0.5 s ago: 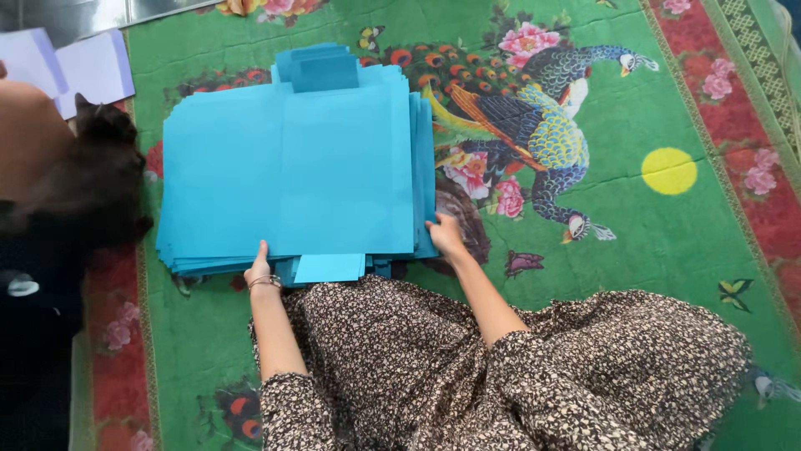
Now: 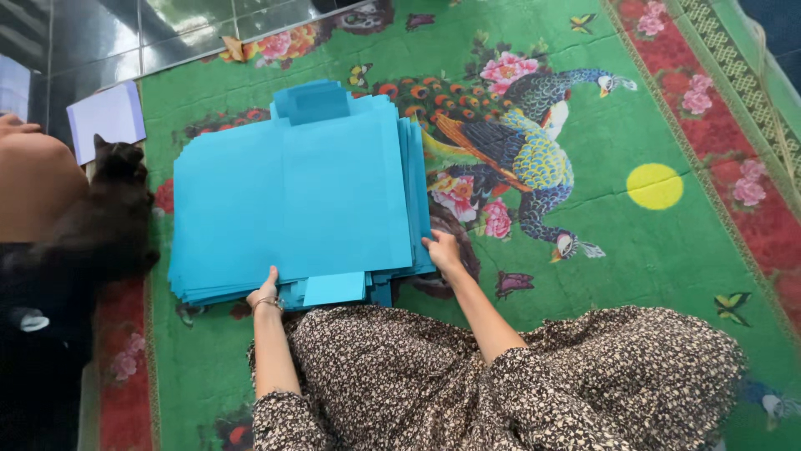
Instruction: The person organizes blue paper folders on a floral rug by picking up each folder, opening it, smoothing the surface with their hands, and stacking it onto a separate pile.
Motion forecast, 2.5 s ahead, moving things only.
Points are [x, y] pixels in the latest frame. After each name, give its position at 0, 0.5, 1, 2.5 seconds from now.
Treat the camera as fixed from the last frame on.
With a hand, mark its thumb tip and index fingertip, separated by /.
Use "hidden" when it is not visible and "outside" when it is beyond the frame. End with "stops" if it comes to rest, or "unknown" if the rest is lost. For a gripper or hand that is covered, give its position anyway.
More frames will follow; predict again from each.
stack of blue paper folders: [298, 198] [348, 190] [452, 205] [470, 213]
left hand: [285, 261]/[261, 293] [330, 248]/[301, 277] [434, 266]/[402, 294] [524, 298]/[499, 262]
right hand: [424, 235]/[427, 229] [476, 235]/[478, 226] [589, 264]/[591, 253] [490, 207]/[517, 174]

